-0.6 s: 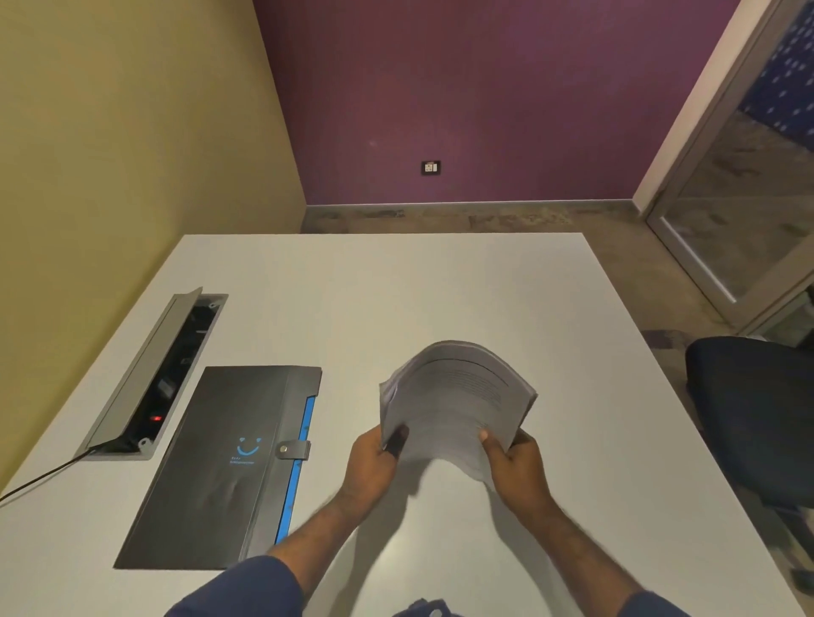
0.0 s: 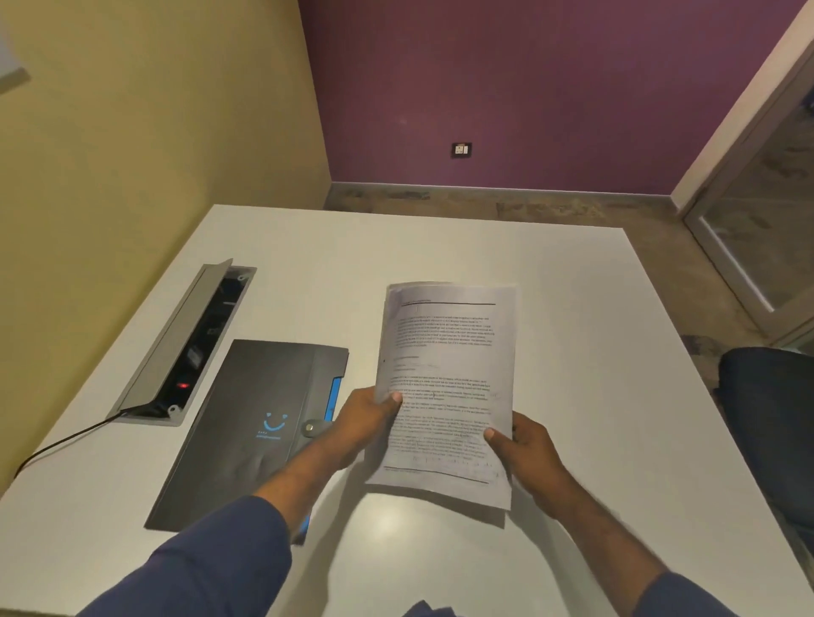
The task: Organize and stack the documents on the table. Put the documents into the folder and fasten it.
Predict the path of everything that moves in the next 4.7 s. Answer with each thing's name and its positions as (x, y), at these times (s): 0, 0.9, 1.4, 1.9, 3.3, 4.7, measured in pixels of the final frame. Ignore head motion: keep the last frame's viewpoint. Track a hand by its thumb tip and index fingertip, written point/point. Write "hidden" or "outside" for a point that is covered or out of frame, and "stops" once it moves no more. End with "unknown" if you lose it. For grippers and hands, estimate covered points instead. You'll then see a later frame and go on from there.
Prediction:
stack of printed papers: (448, 388) (411, 444) (418, 440) (418, 433) (321, 326) (308, 360)
dark gray folder with blue smiley: (258, 430) (258, 430) (258, 424) (259, 420) (296, 416) (305, 407)
left hand: (401, 389)/(407, 393) (323, 460)/(301, 432) (317, 451)/(326, 428) (305, 434)/(322, 403) (296, 369)/(305, 346) (303, 371)/(305, 333)
right hand: (485, 428)/(476, 415) (450, 480)/(444, 466) (455, 477)/(449, 461) (451, 472)/(446, 455) (352, 288)/(366, 290) (290, 376)/(319, 368)

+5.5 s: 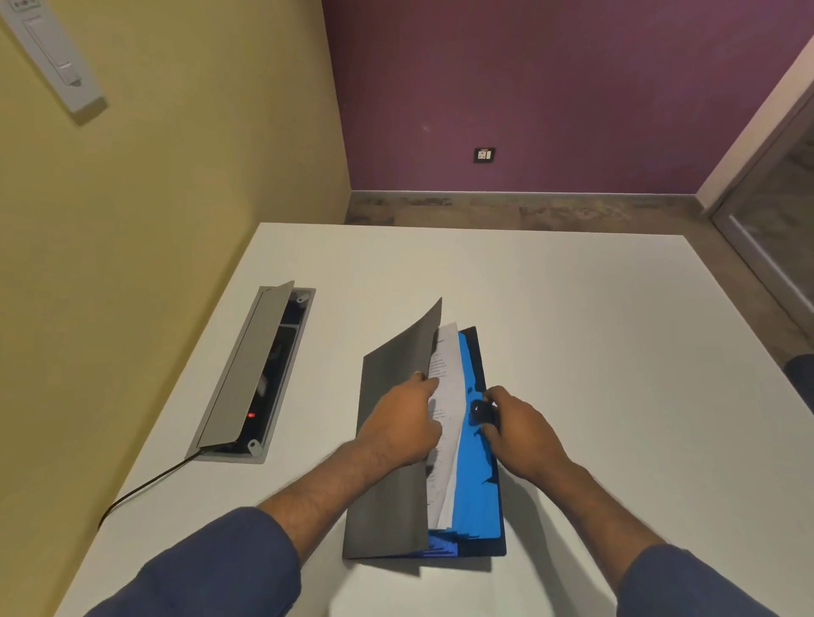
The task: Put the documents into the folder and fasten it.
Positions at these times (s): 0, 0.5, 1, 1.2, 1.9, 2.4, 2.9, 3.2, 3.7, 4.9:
dark gray folder with blue smiley: (417, 448) (423, 453) (421, 455) (421, 457) (421, 457) (420, 457) (419, 458) (425, 462) (414, 448) (341, 448)
left hand: (443, 416)/(443, 380) (477, 454)/(466, 418) (451, 484)/(439, 429) (451, 484)/(439, 431) (451, 484)/(439, 430) (446, 488)/(436, 431) (378, 464)/(340, 453) (384, 457)/(364, 472) (358, 460)/(358, 459) (278, 486)/(264, 447)
right hand: (479, 422)/(480, 407) (505, 439)/(494, 425) (472, 457)/(476, 435) (474, 446)/(475, 436) (465, 447)/(486, 441) (461, 446)/(498, 445) (482, 468)/(500, 477) (476, 462)/(479, 477) (472, 447)/(473, 448) (396, 466)/(405, 459)

